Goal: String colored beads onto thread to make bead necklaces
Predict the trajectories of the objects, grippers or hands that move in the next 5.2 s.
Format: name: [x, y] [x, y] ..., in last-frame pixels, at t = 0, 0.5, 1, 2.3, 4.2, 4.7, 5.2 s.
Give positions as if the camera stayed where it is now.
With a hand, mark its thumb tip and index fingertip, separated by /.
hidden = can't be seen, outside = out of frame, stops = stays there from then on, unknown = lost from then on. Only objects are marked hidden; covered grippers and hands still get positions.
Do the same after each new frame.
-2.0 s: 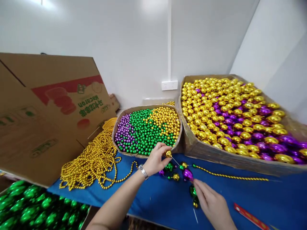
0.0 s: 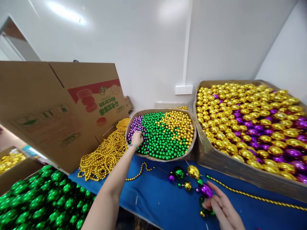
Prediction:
long beading needle: [188, 164] [180, 165] [187, 168] hidden outside [261, 190] [217, 182]
partly strung bead necklace: [192, 180] [194, 180] [196, 182] [193, 179] [176, 176] stops
large gold bead: [193, 172] [187, 174] [190, 174] hidden [175, 189] stops
large purple bead: [206, 190] [203, 192] [207, 192] hidden [160, 183] stops
small purple bead: hidden [175, 157] [185, 166] hidden [183, 192] stops
left hand: [146, 136]/[146, 135] [175, 156]/[175, 154] [186, 165]/[183, 162] outside [88, 215]/[85, 218] [99, 225]/[101, 217] unknown
right hand: [213, 196]/[207, 182] [212, 199]/[205, 184] [216, 200]/[210, 185] [240, 224]/[229, 202] outside unknown

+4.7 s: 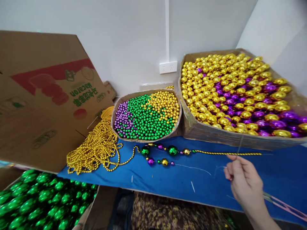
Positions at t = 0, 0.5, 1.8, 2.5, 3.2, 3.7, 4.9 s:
long beading needle: [233, 149] [199, 150] [173, 171] [170, 170] [168, 160] [175, 156] [180, 151]
large green bead: hidden hidden [147, 155] [152, 157] [177, 168] [184, 165] [191, 161]

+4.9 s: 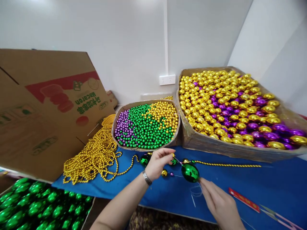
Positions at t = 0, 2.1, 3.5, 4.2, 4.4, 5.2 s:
long beading needle: [179, 162] [203, 153] [177, 156] [180, 159] [178, 150] [179, 149]
large green bead: [190, 172] [209, 172] [187, 180] [187, 181] [187, 180] [191, 182]
large purple bead: hidden hidden [168, 140] [176, 154] [185, 160] [187, 160]
left hand: [174, 157]/[175, 153] [226, 126]/[228, 124] [167, 138]/[164, 136] [181, 158]/[174, 146] [172, 142]/[172, 136] [172, 138]/[173, 136]
right hand: [204, 188]/[198, 180] [210, 167]/[200, 166] [190, 171]/[183, 166] [189, 171]/[183, 166] [192, 170]/[186, 166] [195, 169]/[189, 166]

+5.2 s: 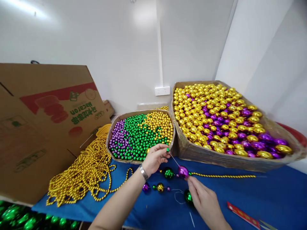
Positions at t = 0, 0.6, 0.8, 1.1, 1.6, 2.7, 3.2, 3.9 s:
long beading needle: [175, 161] [173, 163] [173, 164] [172, 161] [167, 164] [167, 166] [172, 168] [172, 158]
large purple bead: [183, 172] [181, 174] [181, 175] [183, 174] [178, 177] [178, 178] [180, 179] [186, 179]
large gold bead: [149, 151] [149, 151] [149, 151] [150, 151] [159, 153] [160, 157] [165, 162] [176, 165]
small green bead: [168, 150] [165, 154] [164, 155] [176, 165] [172, 168] [171, 170] [173, 171] [182, 172]
left hand: [167, 149]/[168, 147] [163, 151]/[167, 151] [164, 152]/[168, 153] [157, 152]/[158, 147] [158, 151]/[158, 147] [162, 157]/[159, 151] [170, 166]/[161, 154] [126, 147]/[128, 144]
right hand: [191, 183]/[185, 179] [190, 185]/[184, 180] [190, 186]/[184, 180] [191, 185]/[185, 180] [187, 187]/[181, 182] [187, 188]/[181, 183] [187, 184]/[183, 172] [189, 183]/[187, 172]

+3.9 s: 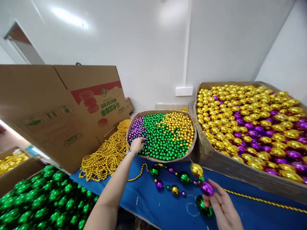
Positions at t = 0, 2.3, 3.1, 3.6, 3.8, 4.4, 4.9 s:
long beading needle: [191, 162] hidden [179, 163] [177, 163] [174, 163] [176, 168] [179, 167]
large green bead: [204, 205] hidden [192, 204] [193, 203] [191, 201] [198, 202] [200, 204]
large purple bead: [207, 188] hidden [198, 188] [195, 186] [195, 187] [198, 191] [202, 192]
large gold bead: [197, 170] hidden [185, 171] [182, 170] [181, 171] [182, 175] [186, 176]
small green bead: [202, 179] hidden [192, 180] [189, 178] [187, 179] [190, 182] [193, 183]
small purple bead: hidden hidden hidden [156, 139] [167, 154] [175, 163] [175, 162]
left hand: [144, 142]/[145, 140] [146, 138]/[146, 136] [147, 140]/[147, 138] [154, 141]/[156, 139] [165, 152]/[167, 152] [175, 160]/[178, 160] [176, 160]/[179, 160]

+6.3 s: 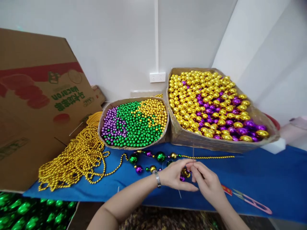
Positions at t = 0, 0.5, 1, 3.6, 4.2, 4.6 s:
long beading needle: [193, 154] [278, 149] [304, 142] [169, 161] [156, 172] [154, 171]
partly strung bead necklace: [154, 162] [154, 161] [153, 155] [144, 161] stops
large purple bead: [182, 178] hidden hidden [148, 165] stops
large gold bead: [186, 172] [182, 173] [158, 170] stops
small purple bead: [178, 164] [189, 171] [164, 168] stops
large green bead: hidden hidden hidden [62, 187] [136, 159] [135, 161]
left hand: [196, 185]/[197, 159] [178, 178]/[178, 174] [148, 160]/[154, 157] [64, 184]/[62, 178] [133, 155]/[137, 149] [131, 156]/[138, 153]
right hand: [192, 167]/[186, 165] [257, 153]/[254, 151] [274, 156]/[268, 151] [174, 180]/[168, 177] [170, 190]/[162, 183] [171, 186]/[163, 181]

